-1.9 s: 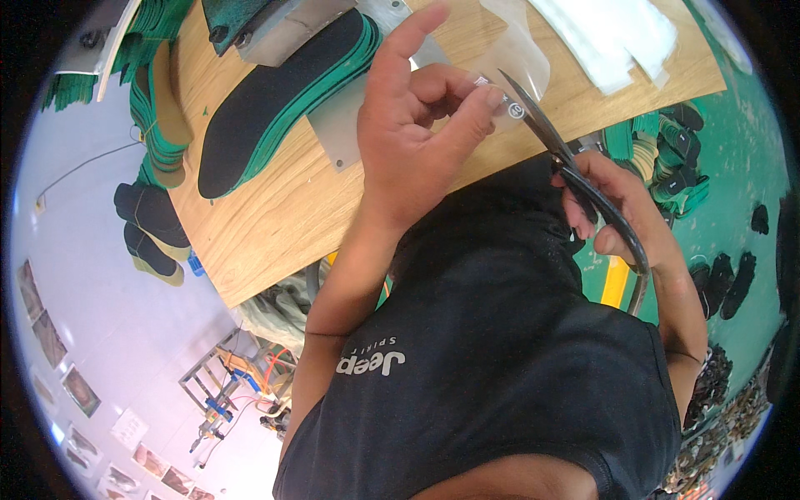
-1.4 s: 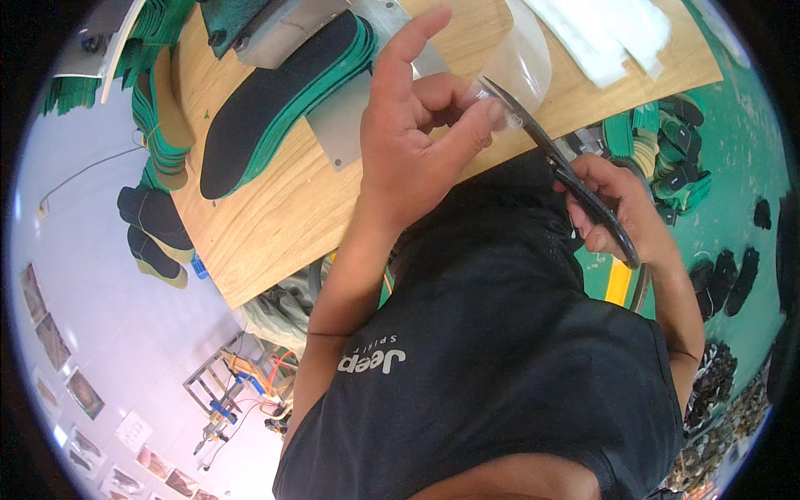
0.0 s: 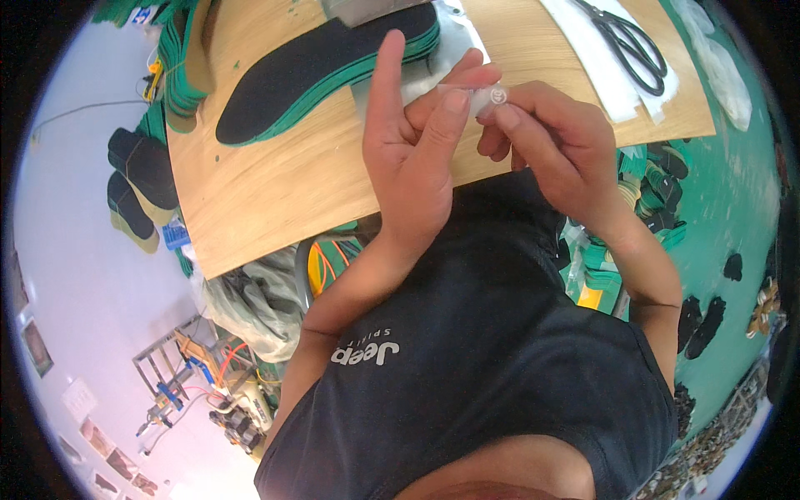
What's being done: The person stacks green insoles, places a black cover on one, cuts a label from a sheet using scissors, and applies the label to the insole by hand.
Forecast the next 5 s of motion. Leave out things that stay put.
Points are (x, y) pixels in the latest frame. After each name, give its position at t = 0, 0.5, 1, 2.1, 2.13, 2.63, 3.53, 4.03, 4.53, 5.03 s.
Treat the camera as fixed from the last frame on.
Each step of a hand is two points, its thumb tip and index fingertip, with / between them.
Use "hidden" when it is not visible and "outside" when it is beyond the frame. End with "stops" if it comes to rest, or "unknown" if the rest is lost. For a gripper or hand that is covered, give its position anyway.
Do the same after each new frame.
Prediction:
small printed transfer label: (475, 97) (416, 30) (396, 32) (399, 26) (399, 27) (397, 19) stops
left hand: (446, 92)/(412, 37) (338, 78)/(317, 20) (339, 80)/(326, 15) (345, 85)/(329, 21) (345, 85)/(329, 22) (341, 81)/(314, 12) (331, 59)/outside (227, 174)/(212, 149) (264, 129)/(265, 98) (405, 86)/(396, 35)
right hand: (503, 114)/(494, 118) (447, 25)/(452, 50) (455, 88)/(416, 39) (448, 101)/(418, 44) (448, 100)/(419, 47) (439, 82)/(427, 58) outside outside unknown

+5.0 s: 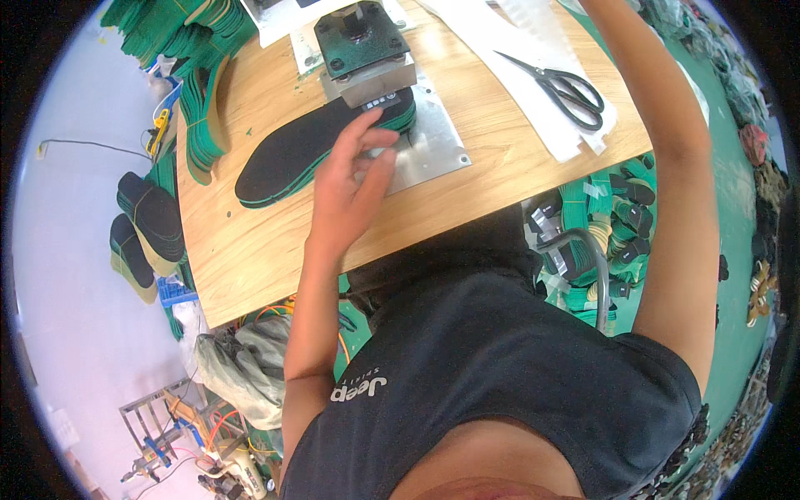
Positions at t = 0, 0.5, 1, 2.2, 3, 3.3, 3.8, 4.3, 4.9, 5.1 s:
black scissors: (552, 85) (552, 85) (552, 83) (567, 144) (521, 177) (519, 177) (519, 180) (532, 199) (553, 237) (560, 235)
long strip of printed labels: hidden (413, 154) (425, 280) (421, 220) (433, 216) (435, 214) (434, 218) (451, 233) (493, 260) (490, 265)
left hand: (389, 156)/(380, 115) (425, 175)/(458, 97) (347, 155)/(391, 153) (419, 144)/(431, 145) (436, 147)/(443, 147) (441, 148)/(449, 149) (441, 156)/(448, 152) (465, 172)/(474, 178) (517, 207)/(517, 214) (516, 207)/(519, 215)
right hand: outside (460, 199)/(441, 164) (575, 103)/(572, 79) (570, 194)/(564, 162) (536, 222)/(532, 195) (532, 220)/(529, 195) (530, 226)/(539, 199) (543, 243)/(551, 213) (556, 285)/(566, 245) (552, 268)/(564, 237)

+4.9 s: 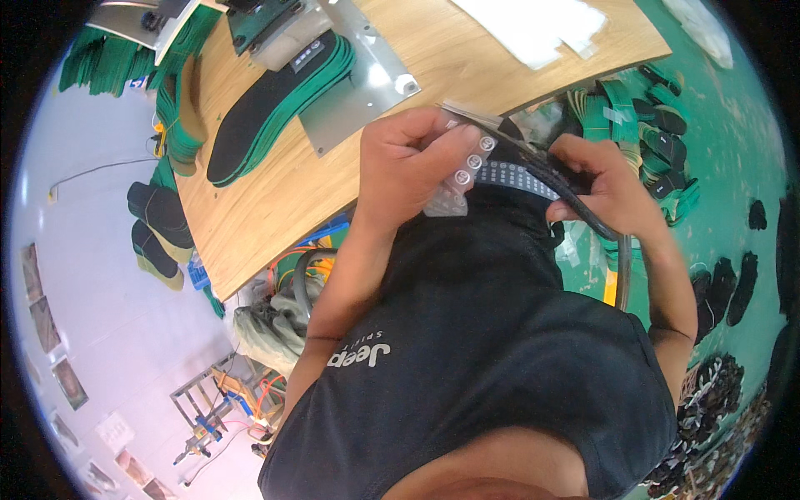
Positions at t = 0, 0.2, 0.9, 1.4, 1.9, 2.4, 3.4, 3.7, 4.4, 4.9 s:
black scissors: (540, 162) (550, 160) outside stops
long strip of printed labels: (450, 197) (447, 203) (413, 161) (377, 210) (347, 190) (378, 114) (367, 114) (351, 124) (348, 129) (363, 109)
thin sliver of clear film: (475, 112) (477, 101) (485, 97) (485, 97) (485, 97) (485, 97) (485, 97) (485, 97) (485, 97) hidden
left hand: (470, 129)/(475, 137) (469, 128)/(479, 139) (400, 132)/(413, 116) (289, 105)/(265, 64) (235, 110)/(244, 82) (239, 86)/(251, 85) (254, 87)/(261, 95) (284, 89)/(275, 82) (286, 89)/(268, 70) (255, 84)/(262, 92)
right hand: (545, 224)/(562, 172) (541, 202)/(557, 163) (462, 113)/(444, 45) (406, 251)/(382, 240) (359, 178)/(363, 175) (349, 55)/(354, 72) (342, 67)/(345, 82) (332, 79)/(339, 95) (324, 81)/(329, 101) (337, 66)/(342, 86)

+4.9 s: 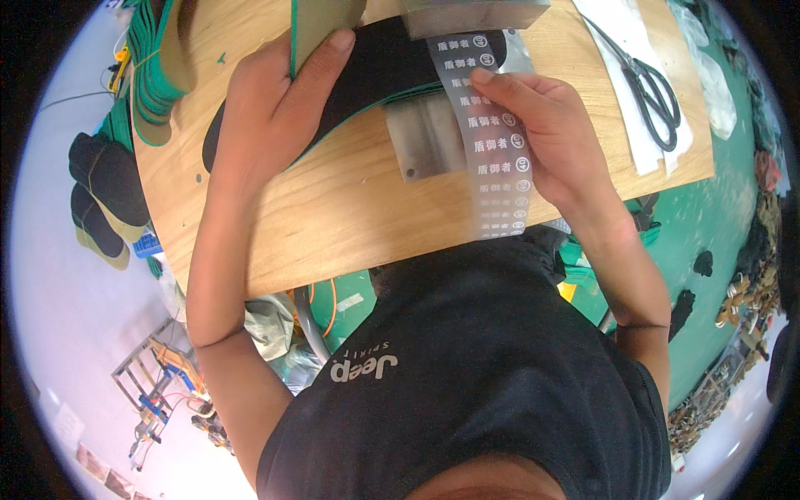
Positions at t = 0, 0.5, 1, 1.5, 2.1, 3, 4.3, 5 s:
left hand: (345, 34)/(332, 45) (341, 37)/(324, 62) (345, 42)/(326, 64) (349, 43)/(326, 63) (349, 40)/(344, 31) (384, 103)/(352, 25) (307, 28)/(307, 17) (303, 28)/(295, 21)

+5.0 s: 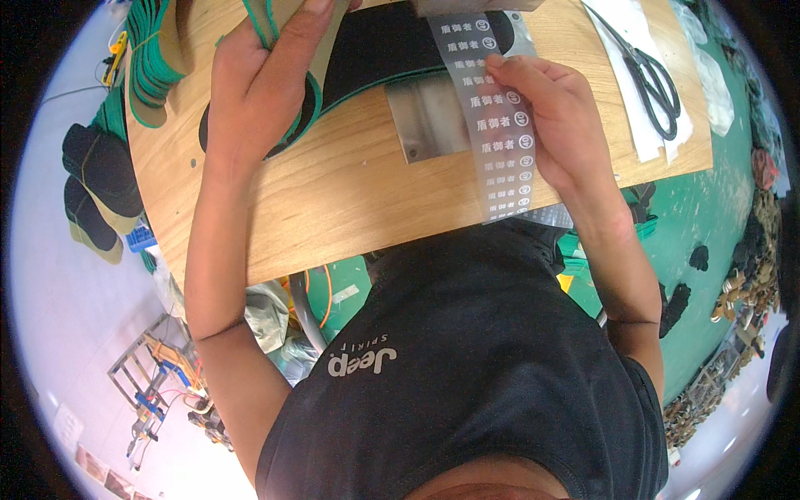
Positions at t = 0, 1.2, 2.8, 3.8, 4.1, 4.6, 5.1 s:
stack of black and green insoles: (352, 57) (353, 51) (361, 45) (332, 67) (336, 66) (359, 52) (323, 67)
long strip of printed labels: (502, 132) (532, 141) (492, 140) (495, 136) (495, 138) (491, 145) (499, 137)
left hand: (307, 6)/(297, 2) (343, 41)/outside (370, 54)/(354, 9) (284, 28)/(263, 16) (287, 38)/(262, 26) (390, 75)/(363, 18) (282, 31)/(277, 29)
right hand: (499, 57)/(486, 81) (559, 64)/(535, 75) (485, 41)/(479, 76) (474, 54)/(473, 76) (477, 58)/(474, 82) (482, 63)/(473, 81) (483, 56)/(472, 71)

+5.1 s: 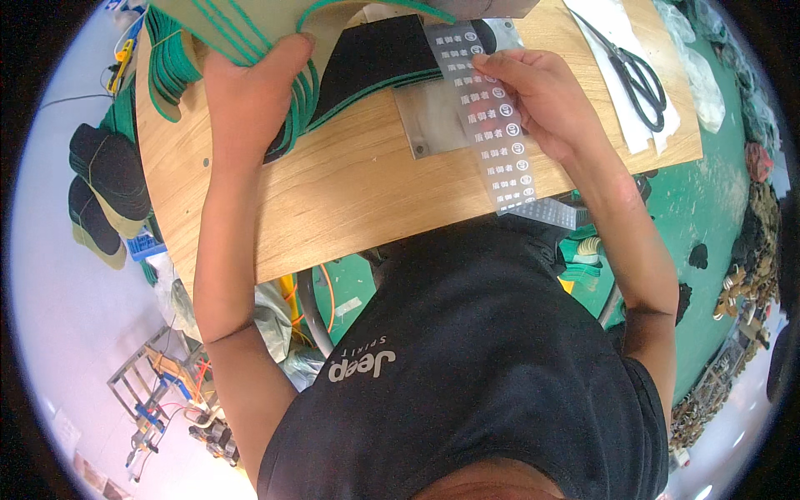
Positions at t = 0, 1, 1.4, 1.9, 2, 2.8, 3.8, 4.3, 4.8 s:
stack of black and green insoles: (338, 70) (366, 52) (339, 68) (341, 68) (347, 68) (331, 67) (374, 56) (335, 69) (323, 71)
left hand: (302, 35)/(296, 34) (389, 76)/(363, 33) (304, 37)/(288, 26) (302, 42)/(275, 23) (318, 51)/(285, 28) (312, 36)/(302, 33) (392, 77)/(365, 5) (318, 48)/(291, 32) (283, 47)/(264, 38)

